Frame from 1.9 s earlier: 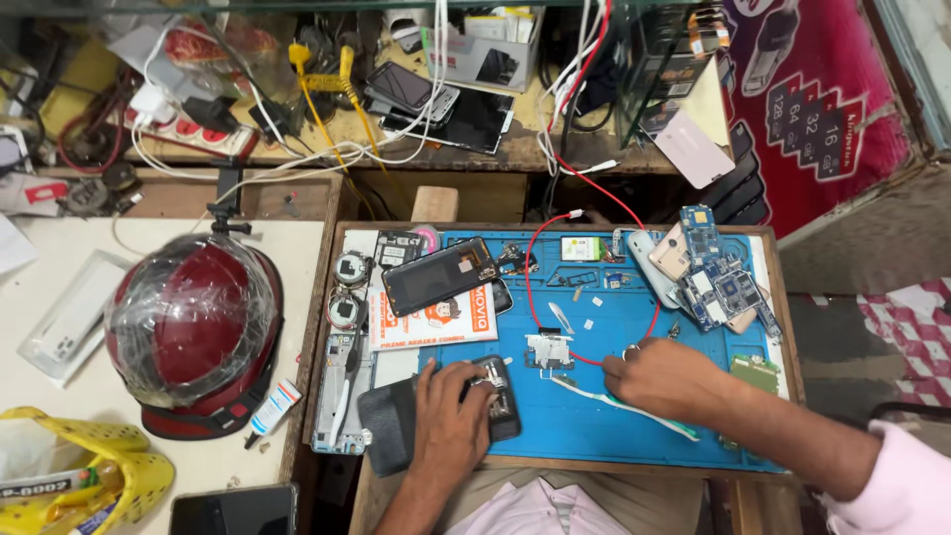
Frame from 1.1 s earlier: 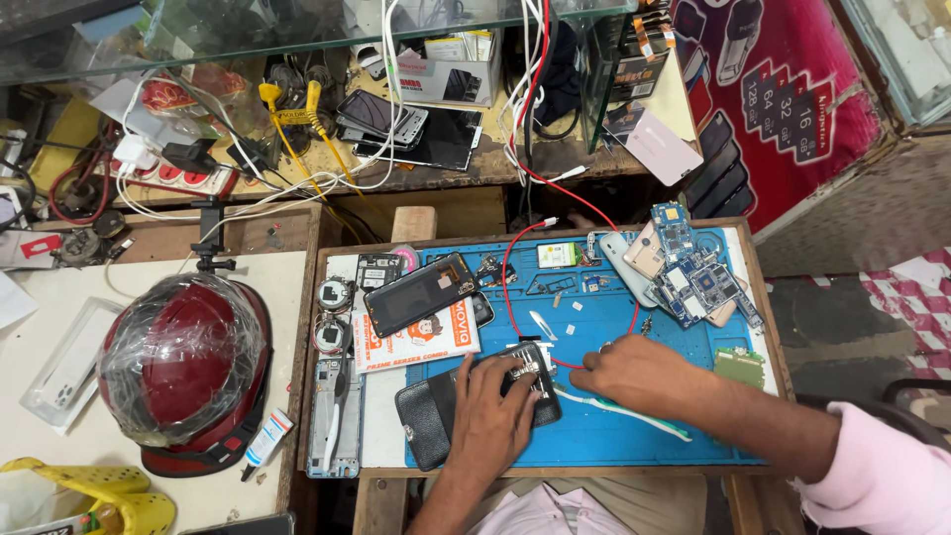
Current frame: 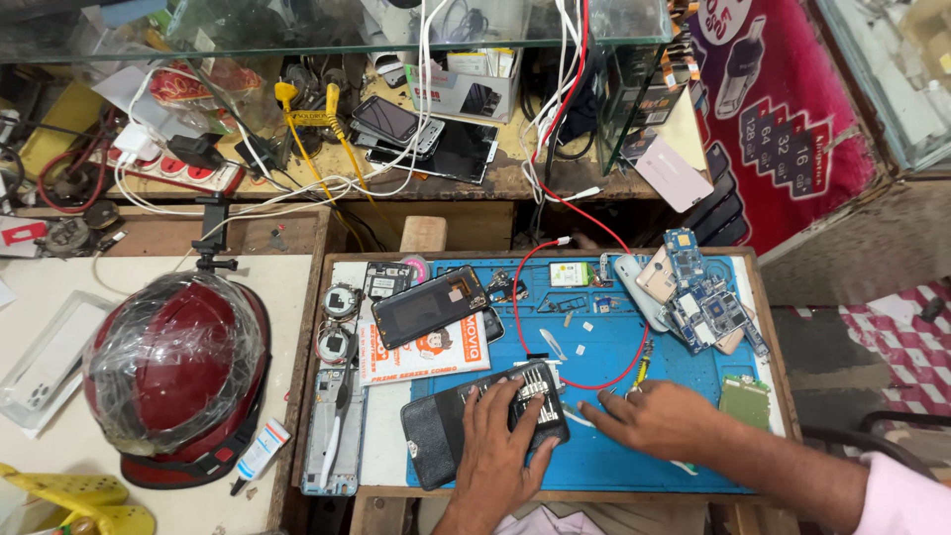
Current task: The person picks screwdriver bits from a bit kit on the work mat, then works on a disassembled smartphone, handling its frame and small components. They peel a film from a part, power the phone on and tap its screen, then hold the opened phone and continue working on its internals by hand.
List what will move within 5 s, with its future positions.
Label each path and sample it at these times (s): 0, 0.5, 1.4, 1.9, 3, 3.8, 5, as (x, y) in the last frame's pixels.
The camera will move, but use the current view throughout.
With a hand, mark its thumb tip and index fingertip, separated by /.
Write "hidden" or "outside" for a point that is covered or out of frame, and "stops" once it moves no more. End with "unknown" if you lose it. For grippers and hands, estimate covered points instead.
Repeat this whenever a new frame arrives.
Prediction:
black screwdriver bit kit wallet: (484, 424) (482, 424) (487, 432) (498, 431) (498, 431) (493, 427) (469, 440)
left hand: (553, 442)/(538, 397) (550, 447)/(537, 405) (551, 475)/(532, 428) (561, 473)/(545, 428) (565, 476)/(546, 432) (453, 456)/(402, 410) (440, 446)/(419, 410)
right hand: (624, 424)/(586, 400) (611, 427)/(602, 412) (552, 414)/(544, 403) (554, 416)/(550, 408) (544, 394)/(545, 381) (563, 411)/(567, 368) (508, 490)/(497, 458)

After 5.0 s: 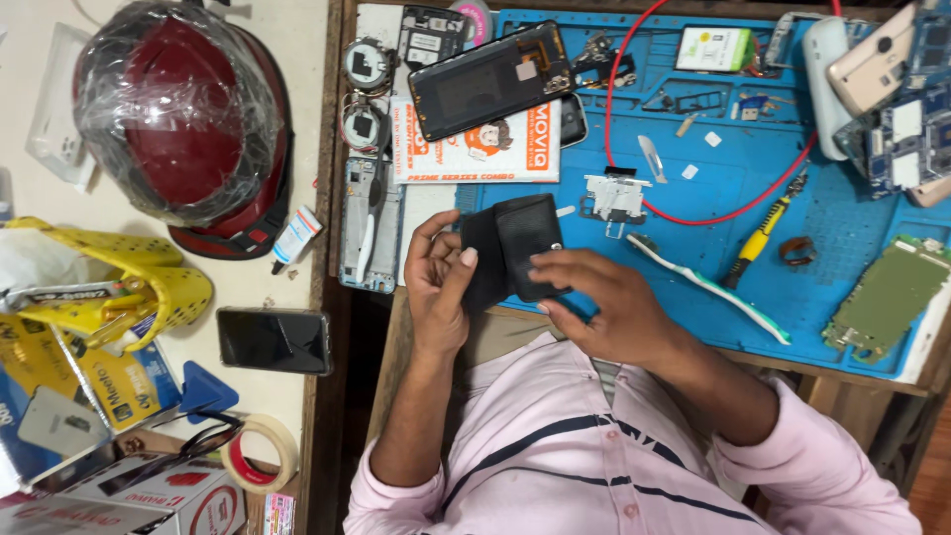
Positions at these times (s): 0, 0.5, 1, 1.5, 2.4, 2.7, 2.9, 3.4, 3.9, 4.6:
black screwdriver bit kit wallet: (508, 251) (510, 247) (524, 244) (518, 241) (519, 244) (522, 242) (522, 242) (521, 241) (521, 242) (449, 243)
left hand: (474, 252)/(455, 210) (484, 265)/(470, 228) (540, 283)/(533, 249) (540, 293)/(518, 261) (510, 276)/(511, 249) (522, 280)/(523, 256) (521, 281)/(523, 256) (521, 290)/(525, 251) (526, 309)/(527, 262) (449, 253)/(421, 206)
right hand: (544, 308)/(538, 275) (532, 301)/(543, 261) (570, 265)/(574, 223) (552, 273)/(556, 230) (538, 253)/(539, 246) (540, 255)/(542, 251) (539, 254)/(541, 253) (540, 257)/(540, 252) (537, 259)/(537, 252) (550, 284)/(546, 250)

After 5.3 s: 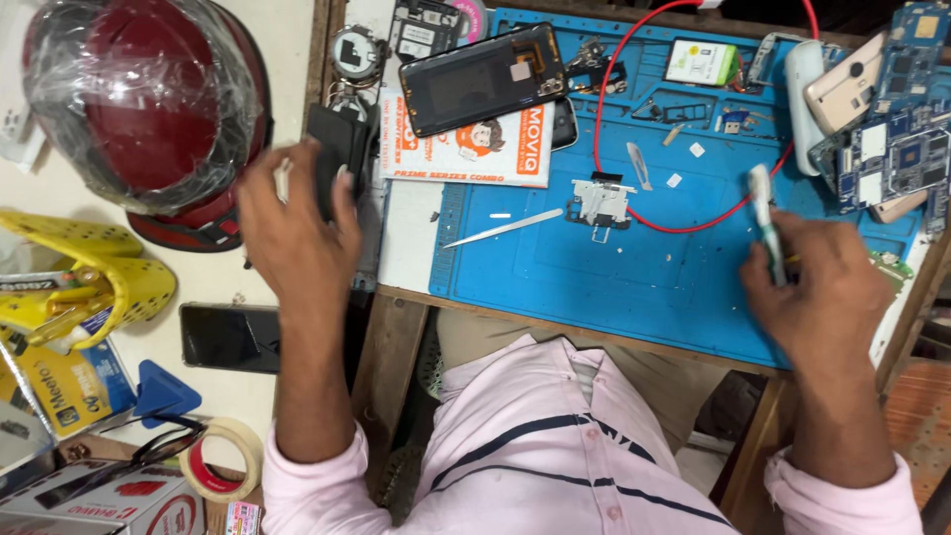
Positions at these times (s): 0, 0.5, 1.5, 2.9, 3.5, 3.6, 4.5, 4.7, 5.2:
white and green toothbrush: (770, 238) (781, 225) hidden (831, 212) stops
red charging cable: (684, 230) (684, 230) (726, 199) (839, 195) (816, 187) stops
metal tweezers: (505, 227) (511, 222) (461, 242) (461, 242) (483, 239) stops
left hand: (345, 178)/(314, 144) (490, 238)/(504, 215) (599, 246)/(612, 199) (660, 278)/(663, 265) (560, 244)/(564, 232) (521, 255)/(523, 244) (490, 268)/(497, 252) (483, 262)/(492, 249) (463, 262)/(468, 246)
right hand: (761, 249)/(775, 224) (741, 235)/(727, 216) (775, 197)/(786, 204) (865, 185)/(876, 192) (779, 252)/(788, 249) (746, 269)/(744, 255) (733, 245)/(743, 246) (708, 238)/(707, 237) (706, 224)/(718, 228)

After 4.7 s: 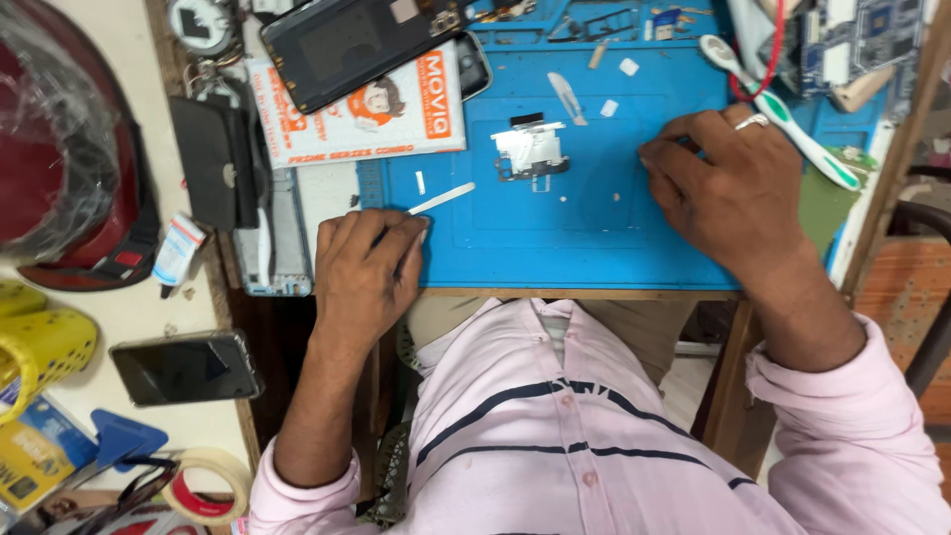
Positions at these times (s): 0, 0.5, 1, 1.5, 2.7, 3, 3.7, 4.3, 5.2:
metal tweezers: (423, 207) (417, 205) (420, 203) (360, 219) stops
left hand: (417, 236)/(423, 220) (394, 241)/(395, 223) (437, 212)/(421, 200) (460, 146)/(455, 132) (535, 74)/(509, 62) (579, 30)/(560, 25) (586, 5)/outside (542, 6)/outside (510, 182)/(513, 138)
right hand: (657, 163)/(655, 161) (654, 145)/(667, 148) (626, 173)/(624, 173) (489, 165)/(500, 160) (642, 25)/(644, 20) (616, 34)/(617, 30) (638, 1)/outside outside (567, 118)/(581, 99)

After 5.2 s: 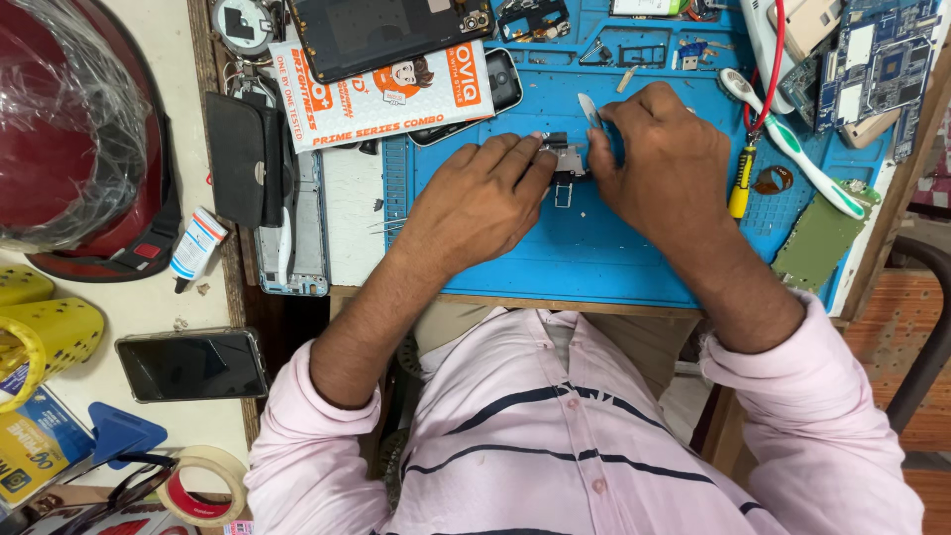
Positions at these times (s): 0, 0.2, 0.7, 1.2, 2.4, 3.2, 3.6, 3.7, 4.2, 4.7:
silver and black phone shield plate: (559, 158) (546, 140) (527, 130) (446, 143) (499, 191) (497, 193) (504, 194) (506, 189) stops
small scalpel blade: (590, 111) (591, 112) (578, 110) (528, 125) stops
left hand: (535, 196)/(540, 154) (525, 164)/(543, 130) (508, 142)/(519, 96) (421, 161)/(412, 124) (478, 202)/(482, 180) (476, 203)/(482, 180) (482, 206)/(490, 187) (485, 205)/(492, 181) (493, 205)/(492, 176) (495, 209)/(493, 178)
right hand: (592, 139)/(607, 122) (588, 140)/(607, 115) (595, 124)/(590, 104) (560, 251)/(547, 236) (634, 246)/(623, 240) (584, 194)/(579, 189) (626, 147)/(624, 135) (662, 193)/(661, 182) (659, 192)/(656, 186) (651, 127)/(650, 122)

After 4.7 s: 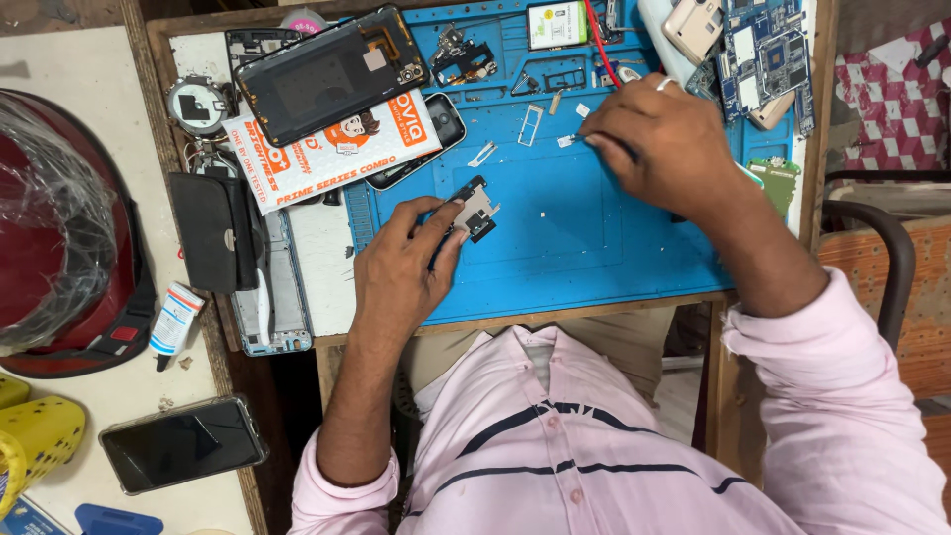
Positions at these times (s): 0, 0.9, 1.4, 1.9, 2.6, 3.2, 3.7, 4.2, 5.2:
metal tweezers: (408, 244) (408, 244) (408, 244) (408, 244) (408, 244) (429, 231) (417, 243) (384, 247) (327, 233)
silver and black phone shield plate: (473, 210) (488, 197) stops
left hand: (465, 235)/(459, 206) (498, 231)/(491, 202) (635, 202)/(648, 177) (685, 180)/(685, 165) (724, 158)/(738, 139) (441, 254)/(436, 234) (404, 258)/(411, 240) (363, 275)/(384, 242) (331, 250)/(322, 230)
right hand: (593, 137)/(591, 133) (708, 147)/(716, 123) (665, 211)/(689, 194) (727, 215)/(751, 207) (773, 229)/(799, 220) (748, 241)/(776, 238) (698, 204)/(699, 197) (649, 159)/(665, 150) (651, 196)/(661, 192)

